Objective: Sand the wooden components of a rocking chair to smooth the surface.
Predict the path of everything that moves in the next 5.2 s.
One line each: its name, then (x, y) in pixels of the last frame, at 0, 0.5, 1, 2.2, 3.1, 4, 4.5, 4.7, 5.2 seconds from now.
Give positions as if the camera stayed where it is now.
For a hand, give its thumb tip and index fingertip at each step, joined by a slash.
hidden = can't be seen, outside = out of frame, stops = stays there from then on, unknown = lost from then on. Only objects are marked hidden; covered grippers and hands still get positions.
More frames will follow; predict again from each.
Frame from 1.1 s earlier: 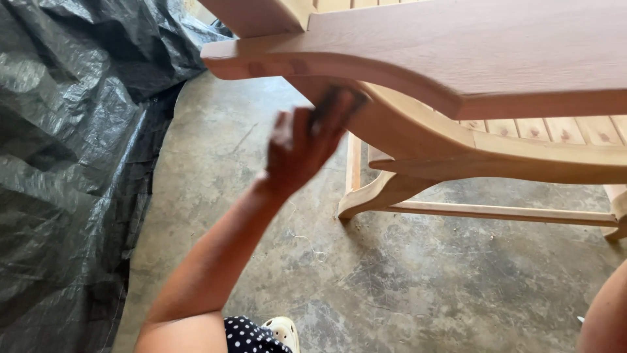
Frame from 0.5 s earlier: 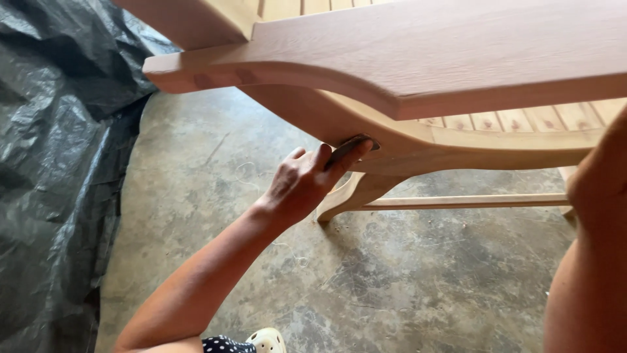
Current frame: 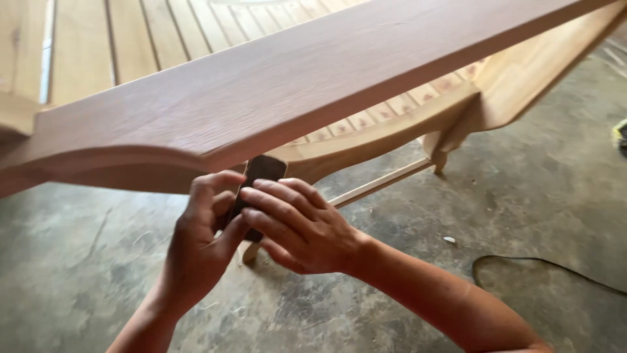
small dark sandpaper piece: (258, 191) (265, 210) (383, 132) (353, 161) (397, 137) (374, 145) hidden hidden hidden
left hand: (248, 211)/(239, 176) (215, 224)/(198, 189) (176, 208)/(94, 154) (148, 198)/(99, 180) (154, 195)/(107, 160) (154, 196)/(107, 166) (159, 196)/(110, 171) (155, 202)/(107, 171) (161, 197)/(112, 171)
right hand: (257, 241)/(248, 212) (280, 213)/(269, 196) (380, 138)/(381, 127) (366, 164)/(360, 154) (400, 144)/(397, 132) (391, 150)/(385, 137) (434, 119)/(435, 116) (405, 136)/(407, 131) (368, 152)/(376, 160)

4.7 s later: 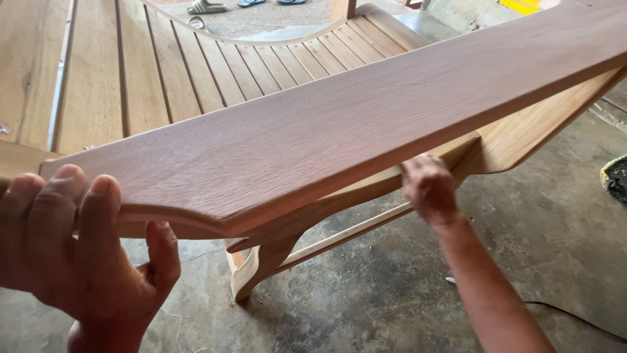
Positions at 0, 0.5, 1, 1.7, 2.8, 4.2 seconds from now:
small dark sandpaper piece: hidden hidden hidden (339, 183) (417, 159) (388, 165)
left hand: (153, 230)/(106, 197) (159, 225)/(111, 197) (151, 225)/(109, 188) (152, 223)/(110, 177) (147, 225)/(101, 177) (146, 214)/(98, 178)
right hand: (406, 167)/(408, 162) (369, 181)/(377, 189) (386, 182)/(392, 180) (327, 214)/(348, 174) (389, 189)/(419, 157) (378, 193)/(389, 161)

